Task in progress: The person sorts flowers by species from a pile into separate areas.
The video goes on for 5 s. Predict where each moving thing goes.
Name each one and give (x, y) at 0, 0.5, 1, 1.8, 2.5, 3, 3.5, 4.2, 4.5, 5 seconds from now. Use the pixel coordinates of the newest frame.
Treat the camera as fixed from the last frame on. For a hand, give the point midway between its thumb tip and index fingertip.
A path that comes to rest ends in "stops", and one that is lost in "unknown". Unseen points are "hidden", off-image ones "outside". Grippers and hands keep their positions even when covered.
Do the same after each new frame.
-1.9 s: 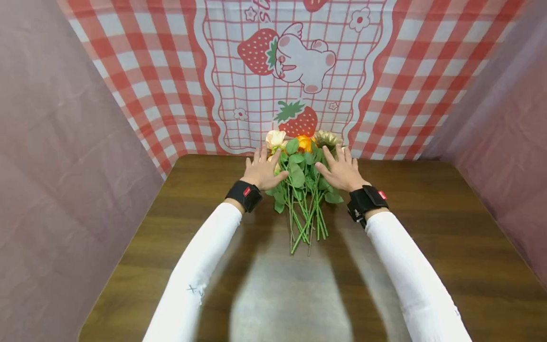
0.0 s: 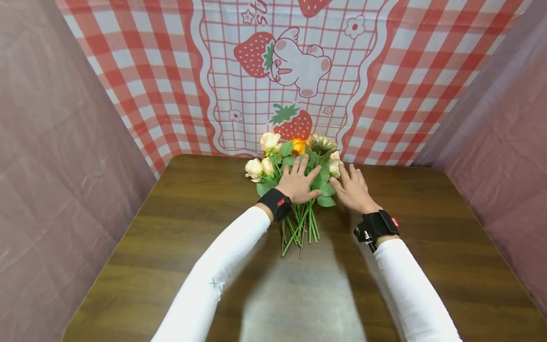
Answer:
bunch of artificial flowers: (295, 183) (295, 183) (295, 184) (290, 183) (279, 182) (270, 182) (262, 182) (252, 182) (250, 181) (248, 181)
beige sunflower: (314, 167) (314, 167) (315, 168) (308, 168) (297, 167) (289, 167) (282, 168) (271, 168) (269, 166) (267, 166)
left hand: (325, 178) (335, 187) (329, 193) (320, 192) (309, 189) (300, 189) (292, 189) (281, 189) (280, 189) (276, 189)
right hand: (340, 171) (348, 175) (350, 182) (345, 189) (338, 199) unknown

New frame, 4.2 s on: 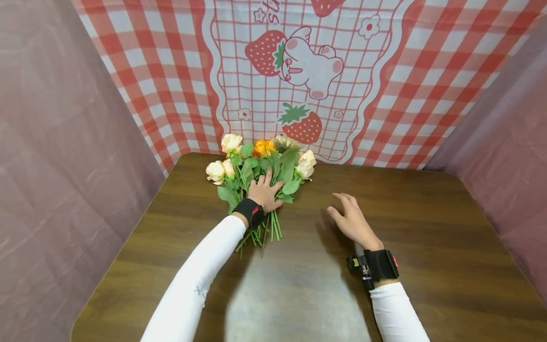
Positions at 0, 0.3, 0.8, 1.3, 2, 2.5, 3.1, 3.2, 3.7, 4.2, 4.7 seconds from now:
bunch of artificial flowers: (260, 182) (258, 181) (256, 181) (252, 183) (244, 183) (238, 183) (230, 183) (228, 183) (224, 182) stops
beige sunflower: (279, 168) (278, 167) (275, 167) (271, 169) (264, 170) (258, 171) (249, 170) (247, 171) (244, 169) stops
yellow-orange rose: hidden hidden hidden (259, 178) (251, 178) (246, 178) (237, 178) (236, 178) (232, 177) stops

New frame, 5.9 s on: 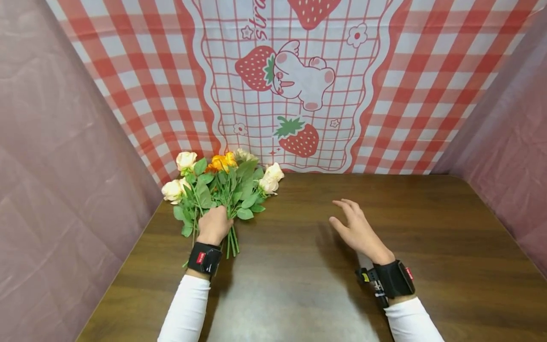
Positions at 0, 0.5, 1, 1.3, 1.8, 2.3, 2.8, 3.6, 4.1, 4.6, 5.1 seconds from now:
beige sunflower: (238, 181) (238, 179) (233, 178) (232, 178) (233, 179) (232, 171) (237, 161) (260, 159) (288, 166) (327, 187) (336, 185)
left hand: (235, 221) (233, 220) (232, 220) (230, 219) (226, 212) (225, 206) (229, 199) (255, 200) (277, 209) (304, 230) (308, 233)

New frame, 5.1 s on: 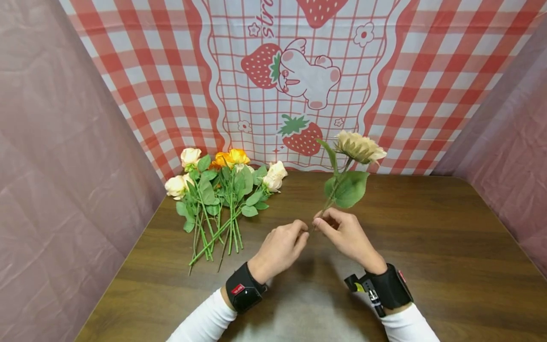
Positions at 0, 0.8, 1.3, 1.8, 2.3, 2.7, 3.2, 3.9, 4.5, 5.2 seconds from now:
beige sunflower: (341, 183) (398, 159) (415, 170) (415, 179) (406, 190) (405, 200) stops
left hand: (312, 231) (301, 223) (301, 224) (300, 224) (300, 225) (301, 225) (301, 225) (293, 220) (251, 208) (232, 220)
right hand: (320, 221) (374, 199) (405, 200) (412, 205) (406, 214) (406, 220) (406, 225) (412, 233) (418, 232) (410, 213)

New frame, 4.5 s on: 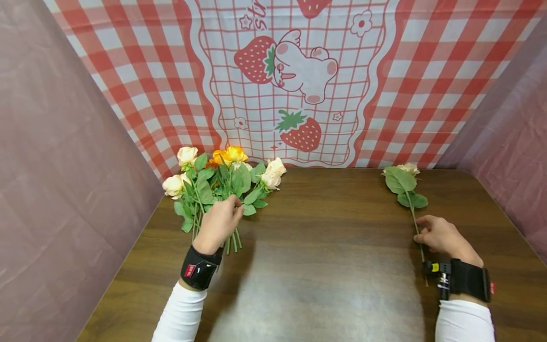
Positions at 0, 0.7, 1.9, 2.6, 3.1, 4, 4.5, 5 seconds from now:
yellow-orange rose: (230, 185) (230, 185) (229, 185) (227, 175) (232, 159) (267, 150) (296, 173) (300, 178)
left hand: (248, 207) (230, 219) (230, 215) (229, 207) (237, 198) (267, 204) (298, 226) (306, 233)
right hand: (421, 229) (412, 210) (398, 209) (396, 210) (393, 210) (354, 212) (304, 236) (305, 238)

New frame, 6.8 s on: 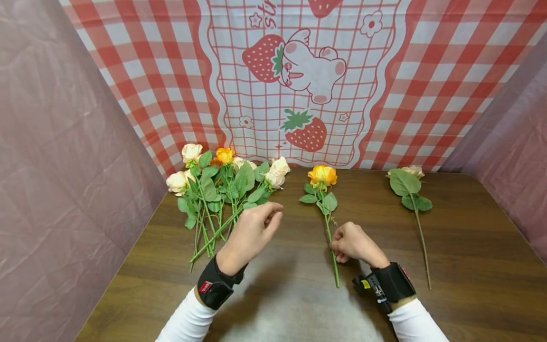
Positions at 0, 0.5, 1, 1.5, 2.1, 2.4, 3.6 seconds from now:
cream rose: (253, 188) (253, 188) (253, 188) (253, 188) (253, 188) (253, 188) (253, 176)
left hand: (287, 210) (274, 202) (256, 196) (232, 210) (231, 220) (229, 219) (231, 209)
right hand: (337, 247) (334, 247) (337, 235) (333, 233) stops

